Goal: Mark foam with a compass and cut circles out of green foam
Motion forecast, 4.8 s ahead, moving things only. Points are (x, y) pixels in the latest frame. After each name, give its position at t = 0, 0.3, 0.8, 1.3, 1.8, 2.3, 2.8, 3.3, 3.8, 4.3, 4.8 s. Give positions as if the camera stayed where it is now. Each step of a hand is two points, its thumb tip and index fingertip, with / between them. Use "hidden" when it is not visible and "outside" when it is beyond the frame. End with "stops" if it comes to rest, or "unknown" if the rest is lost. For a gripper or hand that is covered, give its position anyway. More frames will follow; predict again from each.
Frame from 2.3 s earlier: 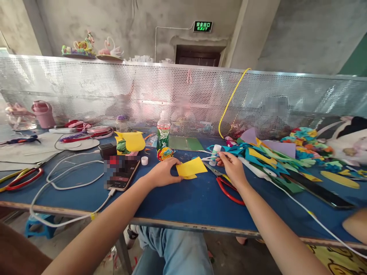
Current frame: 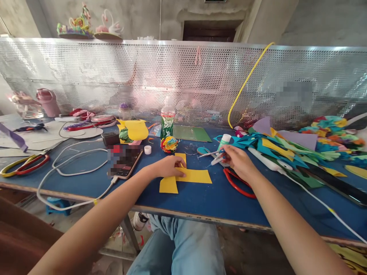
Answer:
long yellow foam strip: (185, 176) (184, 177) (193, 180) (189, 186) (188, 184) (183, 180) stops
white drawing compass: (212, 154) (208, 158) (215, 153) (214, 156) (212, 153) (207, 161) (210, 157) (207, 163) stops
left hand: (186, 176)/(186, 170) (186, 169)/(183, 170) (187, 167)/(186, 167) (187, 180)/(194, 176) (189, 188)/(193, 175) (191, 178)/(185, 165) (193, 182)/(190, 169) (193, 180)/(190, 170) stops

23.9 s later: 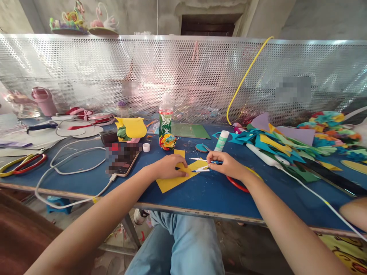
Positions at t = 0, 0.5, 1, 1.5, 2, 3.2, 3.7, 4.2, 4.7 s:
white drawing compass: (204, 163) (206, 165) (208, 163) (211, 161) (210, 160) (211, 160) (207, 161) (207, 162) (208, 159)
right hand: (208, 163)/(210, 165) (210, 164)/(212, 164) (213, 162)/(214, 163) (215, 161)/(217, 162) (215, 160)/(216, 161) (215, 160)/(217, 161) (210, 162)/(211, 163) stops

